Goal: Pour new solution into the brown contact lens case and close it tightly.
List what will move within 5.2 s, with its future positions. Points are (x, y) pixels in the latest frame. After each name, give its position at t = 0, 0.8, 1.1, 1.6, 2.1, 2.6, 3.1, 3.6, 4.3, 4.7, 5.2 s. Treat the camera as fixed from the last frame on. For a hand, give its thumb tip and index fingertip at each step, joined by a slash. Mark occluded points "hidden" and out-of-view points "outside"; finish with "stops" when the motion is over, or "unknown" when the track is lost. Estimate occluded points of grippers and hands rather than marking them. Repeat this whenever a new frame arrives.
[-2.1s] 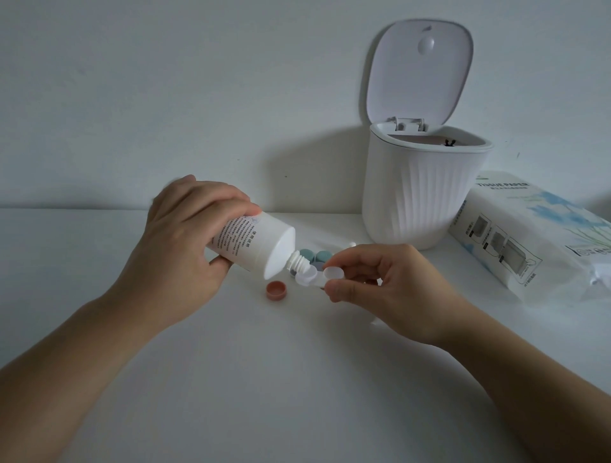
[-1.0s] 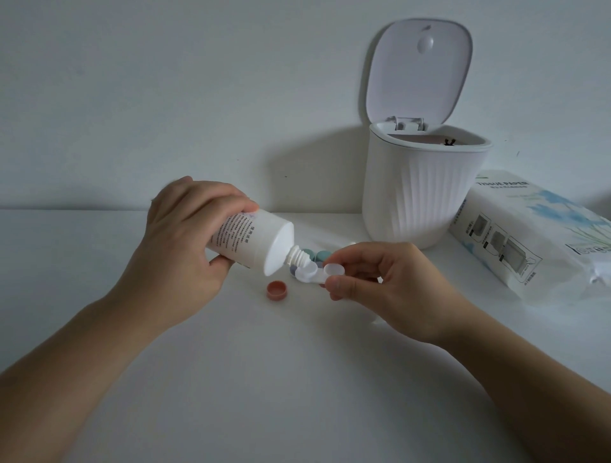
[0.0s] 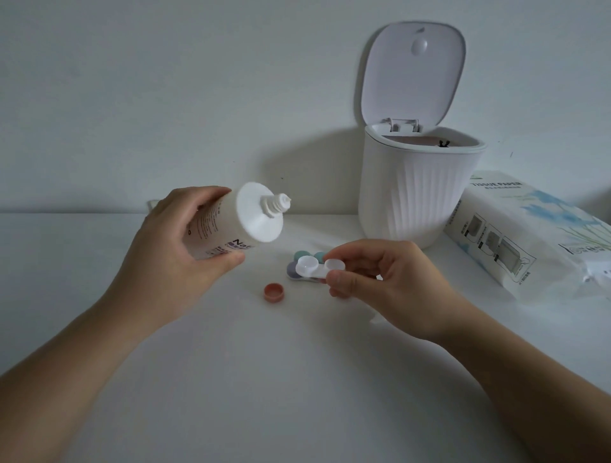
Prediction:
white Natouch solution bottle: (229, 221) (213, 218) (209, 212) (209, 212) (209, 212) (209, 212) (209, 212) (209, 212) (235, 217) (248, 240) (248, 239)
white base of the brown lens case: (320, 269) (321, 268) (319, 272) (312, 281) (296, 277) (294, 280) (307, 285) (315, 280) (315, 281) (312, 288) (309, 293)
left hand: (240, 255)/(233, 197) (231, 230)/(185, 174) (265, 245)/(244, 197) (306, 298)/(307, 276) (295, 290)/(292, 270) (290, 292)/(290, 274) (305, 297)/(301, 274) (227, 223)/(171, 173) (247, 253)/(226, 199) (237, 266)/(245, 212) (230, 260)/(245, 208)
right hand: (330, 274)/(325, 265) (331, 273)/(325, 262) (329, 275)/(323, 267) (322, 292)/(313, 275) (344, 269)/(345, 272) (336, 285)/(339, 271) (317, 298)/(312, 281) (324, 291)/(320, 278) (326, 293)/(322, 280) (324, 298)/(318, 283) (324, 304)/(316, 287)

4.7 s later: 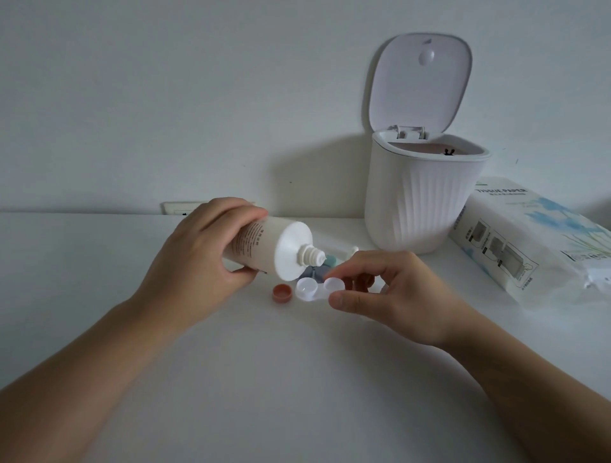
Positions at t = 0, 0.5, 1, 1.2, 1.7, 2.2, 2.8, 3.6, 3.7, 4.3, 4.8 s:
white Natouch solution bottle: (260, 242) (259, 242) (263, 244) (264, 244) (264, 243) (263, 241) (263, 240) (262, 240) (261, 239) (241, 223) (226, 221)
left hand: (247, 267)/(256, 215) (241, 261)/(257, 212) (243, 258)/(261, 215) (244, 257)/(261, 214) (244, 254)/(264, 213) (240, 250)/(263, 214) (241, 249)/(263, 215) (248, 262)/(262, 213) (250, 264)/(262, 213) (255, 252)/(232, 204) (250, 236)/(223, 206)

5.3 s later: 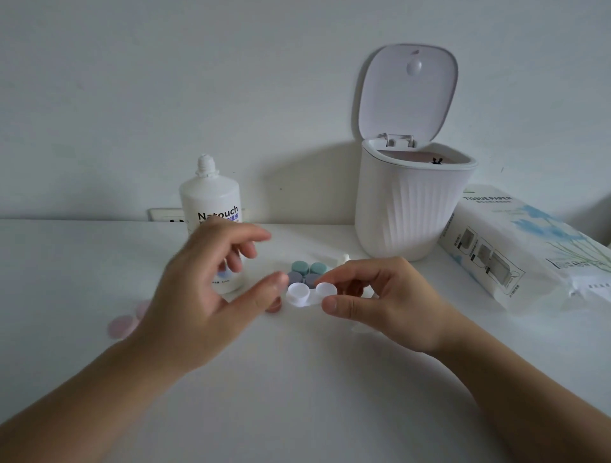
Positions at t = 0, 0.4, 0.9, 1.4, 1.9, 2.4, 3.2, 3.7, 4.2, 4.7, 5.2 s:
white base of the brown lens case: (311, 295) (309, 297) (301, 297) (301, 303) (302, 304) (303, 297) (309, 307) (306, 302) (305, 299) stops
brown lens case cap: hidden hidden (338, 299) (341, 285) (331, 274) (319, 292) (323, 306) (320, 299) (319, 297) stops
left hand: (279, 273)/(269, 241) (303, 321)/(304, 284) (297, 311)/(298, 293) (299, 317)/(298, 300) (306, 317)/(301, 302) (300, 310)/(301, 294) (305, 321)/(305, 304) (303, 315)/(305, 301) (300, 310)/(301, 297) (302, 307)/(302, 294) (302, 305)/(303, 292)
right hand: (322, 304)/(316, 291) (321, 307)/(312, 290) (332, 281)/(333, 268) (337, 292)/(337, 292) (334, 286)/(330, 262) (322, 301)/(308, 282) (311, 329)/(325, 303) (309, 316)/(318, 293) (314, 318)/(309, 283) (317, 310)/(311, 290) (318, 315)/(319, 282)

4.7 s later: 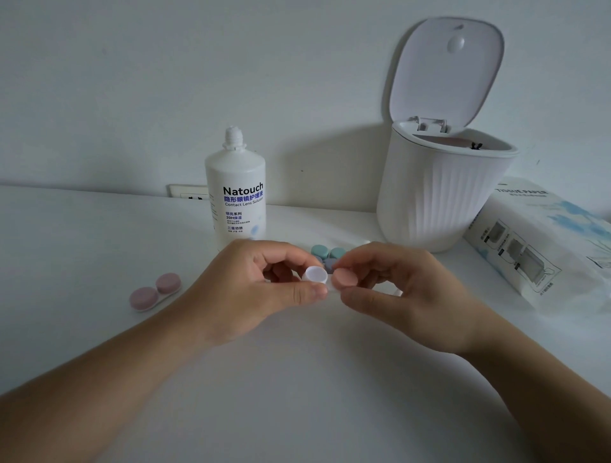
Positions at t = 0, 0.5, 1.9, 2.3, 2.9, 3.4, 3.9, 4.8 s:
brown lens case cap: hidden hidden hidden (291, 284) (293, 269) (304, 254) (319, 269) (323, 275)
left hand: (327, 290)/(327, 276) (328, 288)/(327, 274) (327, 297)/(323, 278) (300, 284)/(299, 256) (294, 266)/(301, 231) (319, 262)/(300, 249) (327, 276)/(316, 263) (324, 279)/(337, 247)

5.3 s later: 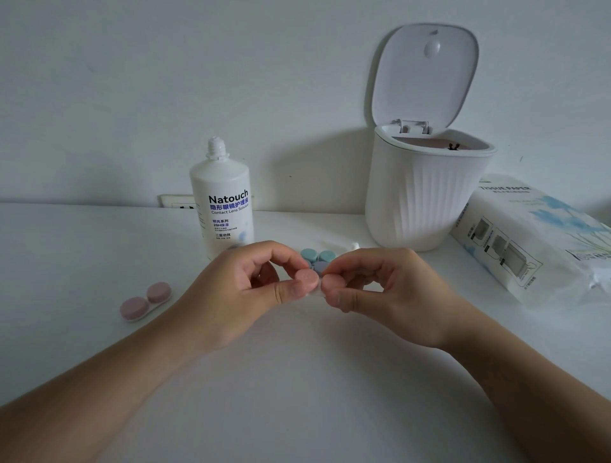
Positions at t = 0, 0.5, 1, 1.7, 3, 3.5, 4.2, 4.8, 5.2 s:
brown lens case cap: (306, 278) (303, 281) (302, 278) (304, 277) (303, 282) (301, 284) (300, 287) (297, 292) (298, 292)
left hand: (313, 278)/(307, 269) (312, 293)/(301, 276) (313, 288)/(301, 274) (314, 287)/(301, 274) (315, 299)/(304, 276) (313, 300)/(300, 289) (313, 303)/(296, 295) (307, 306)/(299, 301) (308, 306)/(314, 294)
right hand: (330, 295)/(325, 282) (325, 298)/(319, 283) (327, 297)/(320, 283) (328, 292)/(323, 278) (327, 296)/(321, 279) (326, 297)/(320, 281) (327, 298)/(319, 280) (326, 304)/(317, 285) (326, 301)/(313, 285)

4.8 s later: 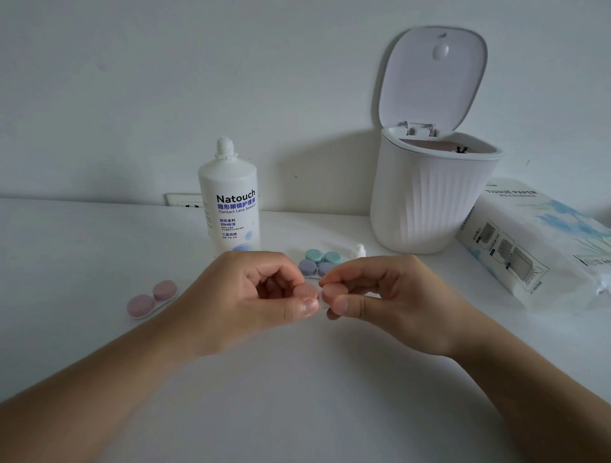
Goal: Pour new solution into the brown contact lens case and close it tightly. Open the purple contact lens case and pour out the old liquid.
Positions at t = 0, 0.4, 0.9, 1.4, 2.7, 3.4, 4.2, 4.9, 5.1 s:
white base of the brown lens case: (320, 295) (318, 295) (282, 296) (212, 309) (202, 306) (202, 306) (202, 306) hidden hidden
brown lens case cap: (305, 292) (305, 292) (269, 292) (198, 308) (188, 302) stops
brown lens case cap: (334, 292) (333, 291) (293, 289) (225, 302) (214, 294) hidden hidden hidden hidden
purple contact lens case: (317, 268) (317, 268) (317, 268) (315, 268) (320, 303) (317, 310) (319, 314) stops
left hand: (314, 307)/(305, 301) (315, 306)/(321, 295) (288, 309)/(278, 291) (214, 318)/(207, 310) (323, 308)/(313, 293) (325, 325)/(314, 302) (324, 330)/(320, 305) stops
right hand: (332, 305)/(323, 286) (332, 302)/(319, 286) (334, 281)/(332, 271) (329, 280)/(325, 270) (323, 315)/(337, 303) (326, 316)/(328, 302) (325, 318)/(328, 307) (329, 322)/(330, 308) (334, 323)/(321, 305)

